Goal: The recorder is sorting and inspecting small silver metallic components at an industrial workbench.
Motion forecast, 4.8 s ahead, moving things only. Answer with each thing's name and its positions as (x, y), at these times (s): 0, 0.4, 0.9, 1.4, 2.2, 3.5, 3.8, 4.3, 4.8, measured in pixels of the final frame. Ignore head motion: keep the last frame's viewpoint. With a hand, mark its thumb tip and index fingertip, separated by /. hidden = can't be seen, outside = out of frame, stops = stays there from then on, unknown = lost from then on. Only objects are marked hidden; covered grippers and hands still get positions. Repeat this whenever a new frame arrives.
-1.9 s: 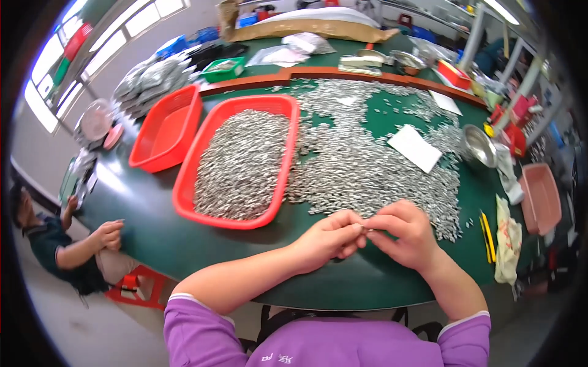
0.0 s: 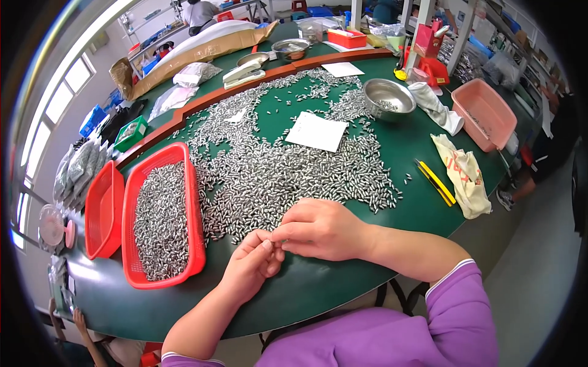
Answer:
yellow utility knife: (435, 182) (435, 182) (435, 182) (435, 182) (435, 182) (299, 256) (301, 260) (301, 258) (296, 255)
small silver metal piece: (275, 242) (279, 242) (283, 240) (286, 235) hidden (287, 251) stops
left hand: (266, 239)/(274, 241) (271, 240)/(278, 241) (275, 239)/(282, 239) (275, 237)/(282, 236) (281, 250)/(278, 247) (281, 257)/(275, 255) stops

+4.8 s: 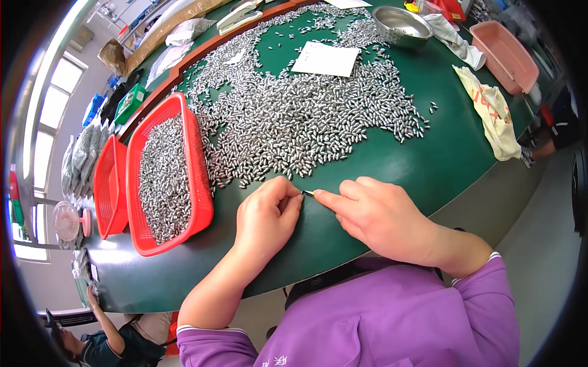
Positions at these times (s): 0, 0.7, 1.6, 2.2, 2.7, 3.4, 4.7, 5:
yellow utility knife: (313, 195) (320, 131) (310, 170) (310, 171) (315, 171) (310, 135) (320, 176) (321, 175)
small silver metal piece: (303, 193) (277, 177) (303, 184) (297, 186) (292, 181) (288, 184) (301, 201) (301, 201)
left hand: (297, 198)/(290, 199) (275, 176)/(274, 177) (293, 189)/(299, 187) (295, 188)/(299, 188) (286, 181)/(296, 187) (290, 187)/(286, 185) (298, 207)/(288, 208) (298, 207)/(288, 207)
right hand: (344, 215)/(321, 196) (314, 140)/(314, 134) (312, 182)/(307, 173) (312, 186)/(298, 178) (312, 180)/(295, 171) (317, 161)/(312, 143) (323, 204)/(323, 194) (323, 204)/(322, 193)

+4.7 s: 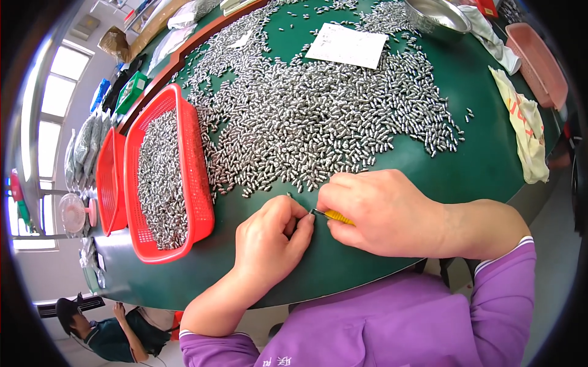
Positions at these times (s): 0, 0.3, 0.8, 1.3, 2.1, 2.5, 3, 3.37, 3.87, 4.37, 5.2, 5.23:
yellow utility knife: (336, 217) (335, 216) (336, 212) (331, 211) (319, 198) (321, 204) (333, 186) (329, 194) (337, 196) (340, 200) (338, 174) (338, 176)
small silver metal piece: (311, 212) (311, 212) (312, 212) (309, 210) (300, 203) (303, 205) (269, 188) hidden hidden hidden hidden hidden
small silver metal piece: hidden hidden hidden hidden hidden hidden hidden hidden (309, 201) (304, 202) (283, 194) (283, 194)
left hand: (308, 218)/(296, 220) (307, 218)/(296, 219) (307, 217)/(297, 220) (303, 216)/(295, 216) (295, 206)/(298, 200) (299, 206)/(298, 201) (263, 189)/(270, 185) (264, 191)/(268, 182) (301, 207)/(305, 203) (299, 205)/(303, 201) (279, 193)/(293, 190) (277, 194)/(290, 188)
right hand: (336, 222)/(338, 209) (336, 221)/(336, 208) (337, 219)/(334, 211) (333, 211)/(329, 205) (314, 205)/(307, 195) (318, 205)/(305, 199) (329, 187)/(324, 182) (334, 198)/(323, 190) (323, 201)/(314, 192) (317, 203)/(309, 192) (334, 174)/(324, 165) (337, 176)/(327, 168)

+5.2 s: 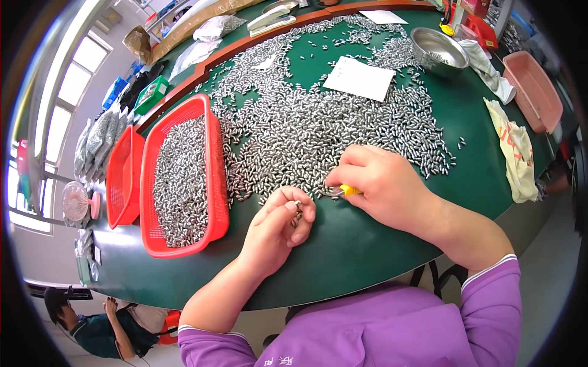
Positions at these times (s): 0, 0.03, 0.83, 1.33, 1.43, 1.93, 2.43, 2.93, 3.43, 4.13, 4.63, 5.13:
yellow utility knife: (346, 190) (346, 192) (348, 215) (349, 212) (349, 212) (351, 217) (345, 195) (340, 210) (349, 212) (352, 211) (322, 225) (320, 229)
small silver metal piece: hidden hidden (318, 218) (318, 215) (318, 215) (311, 211) (302, 208) hidden hidden hidden hidden hidden
left hand: (294, 203)/(306, 201) (292, 203)/(304, 200) (316, 217)/(318, 209) (304, 210)/(313, 211) (303, 209)/(313, 212) (306, 211)/(314, 210) (297, 209)/(305, 202) (291, 202)/(298, 197) (315, 217)/(320, 213) (311, 210)/(317, 210) (300, 217)/(293, 215) (300, 219)/(293, 217)
right hand: (343, 190)/(335, 182) (344, 193)/(337, 185) (328, 222)/(323, 210) (331, 216)/(327, 206) (331, 216)/(327, 206) (329, 215)/(317, 204) (343, 197)/(334, 189) (344, 209)/(333, 202) (328, 221)/(320, 209) (332, 210)/(319, 200) (320, 221)/(328, 213) (316, 225)/(315, 213)

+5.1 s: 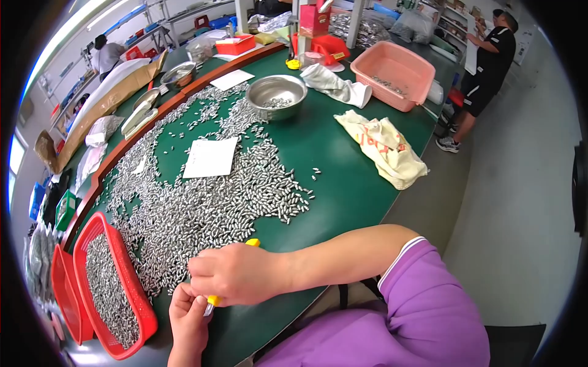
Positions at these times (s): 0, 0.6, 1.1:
yellow utility knife: (214, 300) (224, 279) (230, 285)
left hand: (203, 296)/(198, 296) (218, 298)/(208, 297) (216, 297)/(208, 297)
right hand: (211, 298)/(203, 289) (231, 282)/(224, 273) (233, 288)/(223, 281)

